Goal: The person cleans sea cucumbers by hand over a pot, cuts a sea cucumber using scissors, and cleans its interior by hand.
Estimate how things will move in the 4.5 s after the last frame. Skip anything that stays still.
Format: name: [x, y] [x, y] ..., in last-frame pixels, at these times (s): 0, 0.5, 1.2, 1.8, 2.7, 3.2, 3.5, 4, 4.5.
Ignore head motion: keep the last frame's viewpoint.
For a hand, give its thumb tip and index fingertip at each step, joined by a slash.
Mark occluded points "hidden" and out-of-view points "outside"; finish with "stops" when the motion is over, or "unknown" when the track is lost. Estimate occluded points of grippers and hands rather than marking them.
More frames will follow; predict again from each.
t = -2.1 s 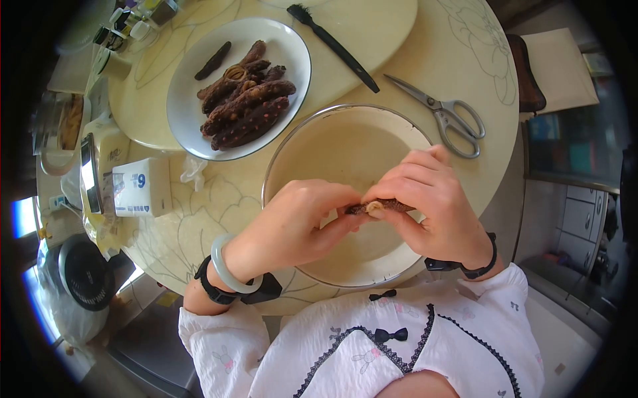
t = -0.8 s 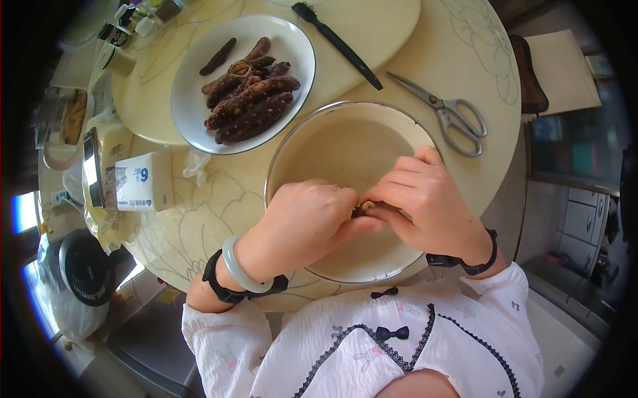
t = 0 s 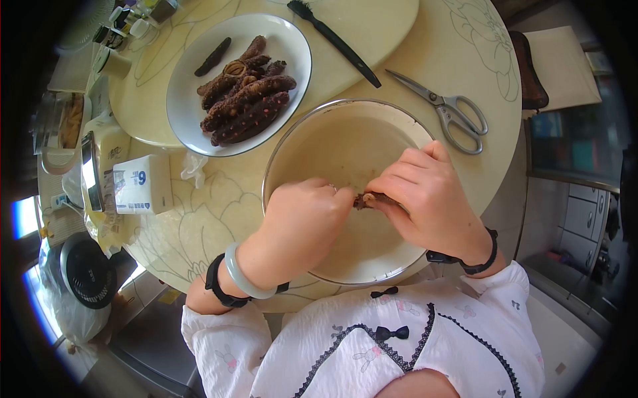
dark spiky sea cucumber: [371, 200] [377, 202] [377, 203] [377, 194] [380, 201] [381, 198] [378, 197] [381, 195] [381, 190]
left hand: [335, 214]/[337, 211] [362, 221]/[358, 201] [351, 208]/[360, 202] [343, 210]/[349, 201] [360, 219]/[360, 208] [349, 208]/[352, 200] [347, 213]/[350, 207] [351, 217]/[363, 206] [343, 220]/[359, 202]
right hand: [382, 199]/[376, 191] [382, 200]/[383, 194] [385, 203]/[382, 192] [388, 194]/[385, 185] [384, 204]/[382, 194] [388, 196]/[385, 187] [386, 193]/[388, 188] [385, 196]/[386, 188] [390, 190]/[390, 179]

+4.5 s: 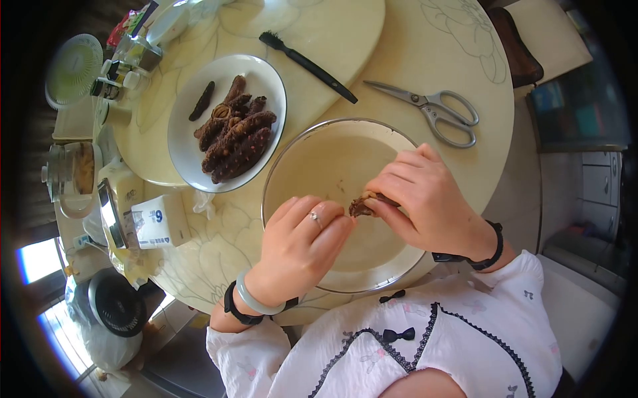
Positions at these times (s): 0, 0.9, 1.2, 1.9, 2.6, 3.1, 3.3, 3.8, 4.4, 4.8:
dark spiky sea cucumber: [368, 202] [375, 223] [376, 226] [370, 211] [365, 218] [365, 225] [366, 224] [364, 224] [365, 205] [369, 201]
left hand: [338, 235]/[348, 217] [346, 235]/[351, 238] [344, 238]/[352, 239] [339, 225]/[345, 218] [353, 231]/[348, 219] [346, 235]/[348, 226] [346, 237]/[348, 229] [349, 241]/[348, 224] [348, 224]/[343, 213] [342, 215]/[344, 209]
right hand: [377, 200]/[374, 191] [378, 222]/[374, 218] [377, 224]/[373, 219] [376, 209]/[376, 199] [372, 212]/[369, 205] [368, 220]/[362, 218] [367, 220]/[361, 216] [368, 221]/[362, 215] [371, 201]/[371, 192] [375, 196]/[375, 187]

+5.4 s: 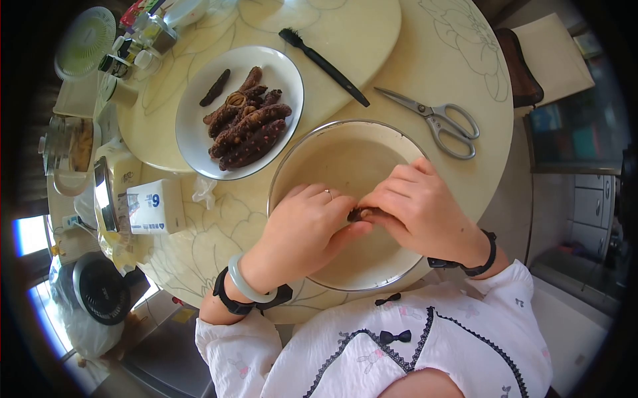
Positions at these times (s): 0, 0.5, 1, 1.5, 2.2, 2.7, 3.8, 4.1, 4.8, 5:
dark spiky sea cucumber: [365, 213] [358, 184] [358, 186] [365, 208] [364, 209] [368, 207] [382, 242] [378, 240] [362, 215] [358, 217]
left hand: [355, 224]/[352, 207] [332, 195]/[335, 181] [311, 197]/[331, 175] [323, 212]/[335, 190] [342, 213]/[344, 204] [348, 204]/[348, 205] [359, 252]/[379, 231] [353, 253]/[366, 240] [348, 220]/[357, 207] [331, 217]/[338, 209]
right hand: [371, 211]/[371, 204] [380, 184]/[370, 163] [389, 178]/[377, 166] [394, 198]/[390, 191] [383, 207]/[379, 193] [383, 196]/[381, 191] [379, 221]/[365, 233] [378, 217]/[361, 233] [378, 213]/[381, 208] [384, 215]/[382, 211]

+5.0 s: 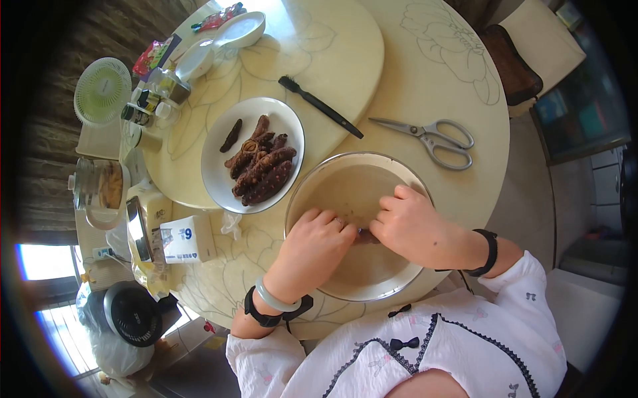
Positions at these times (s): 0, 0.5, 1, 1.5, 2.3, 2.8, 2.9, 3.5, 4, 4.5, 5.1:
left hand: [341, 239]/[345, 231] [349, 241]/[349, 219] [348, 236]/[349, 227] [346, 241]/[349, 233] [350, 240]/[354, 229] [353, 245]/[349, 236] [349, 246]/[346, 240] [348, 251]/[350, 228] [339, 241]/[348, 219] [359, 239]/[353, 221] [360, 241]/[357, 225]
right hand: [389, 232]/[386, 229] [384, 225]/[380, 216] [384, 227]/[381, 220] [368, 239]/[372, 228] [384, 234]/[377, 219] [385, 231]/[388, 230] [383, 234]/[385, 230] [366, 235]/[359, 221] [364, 231]/[357, 216] [372, 228]/[364, 216] [373, 232]/[370, 219]

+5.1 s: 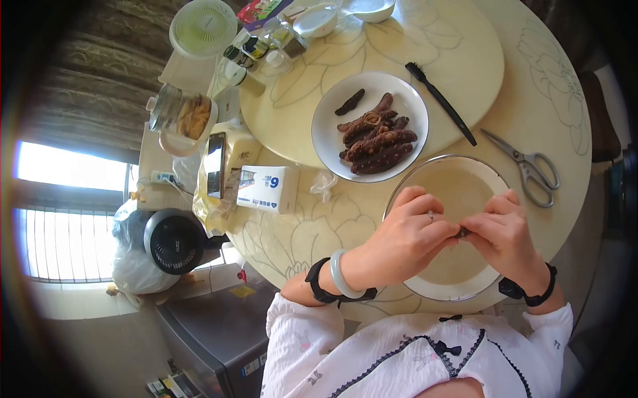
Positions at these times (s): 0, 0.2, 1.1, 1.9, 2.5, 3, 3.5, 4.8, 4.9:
dark spiky sea cucumber: [463, 233] [463, 237] [455, 238] [356, 141] [343, 93] [348, 95] stops
slender brown slit sea cucumber: [372, 118] [372, 118] [372, 118] [372, 118] [372, 118] [372, 118] [373, 118] [442, 225] [441, 226]
left hand: [452, 241]/[458, 225] [451, 246]/[459, 231] [443, 249]/[453, 231] [357, 156]/[350, 128] [338, 102]/[332, 89] [335, 100]/[329, 85] [364, 123]/[361, 114] [432, 235]/[437, 222] [431, 236]/[435, 222]
right hand: [463, 237]/[466, 223] [465, 241]/[468, 227] [467, 238]/[466, 227] [469, 249]/[470, 213] [473, 242]/[471, 216] [475, 241]/[472, 217] [475, 242]/[472, 225] [479, 246]/[479, 238] [478, 244]/[478, 232]

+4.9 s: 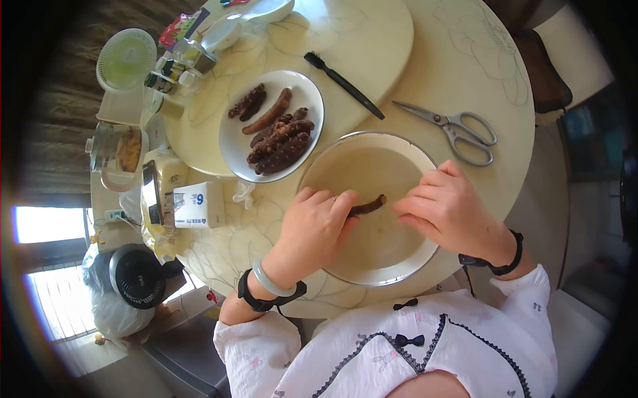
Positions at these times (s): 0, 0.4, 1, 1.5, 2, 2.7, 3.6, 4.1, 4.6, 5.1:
slender brown slit sea cucumber: [360, 209] [369, 209] [368, 206] [369, 206] [367, 213] stops
left hand: [352, 221]/[352, 206] [351, 218]/[353, 207] [346, 217]/[338, 219] [342, 220]/[338, 219] [358, 221]/[357, 200] [348, 227]/[358, 210] [351, 229]/[349, 224] [352, 230]/[346, 226] [355, 228]/[348, 222] [352, 229]/[352, 218]
right hand: [406, 219]/[400, 207] [391, 210]/[382, 194] [387, 207]/[394, 200] [395, 207]/[402, 205] [382, 218]/[393, 214] [379, 222]/[384, 212] [379, 220]/[387, 214] [393, 220]/[395, 215] [392, 214]/[392, 209] [378, 216]/[385, 211]

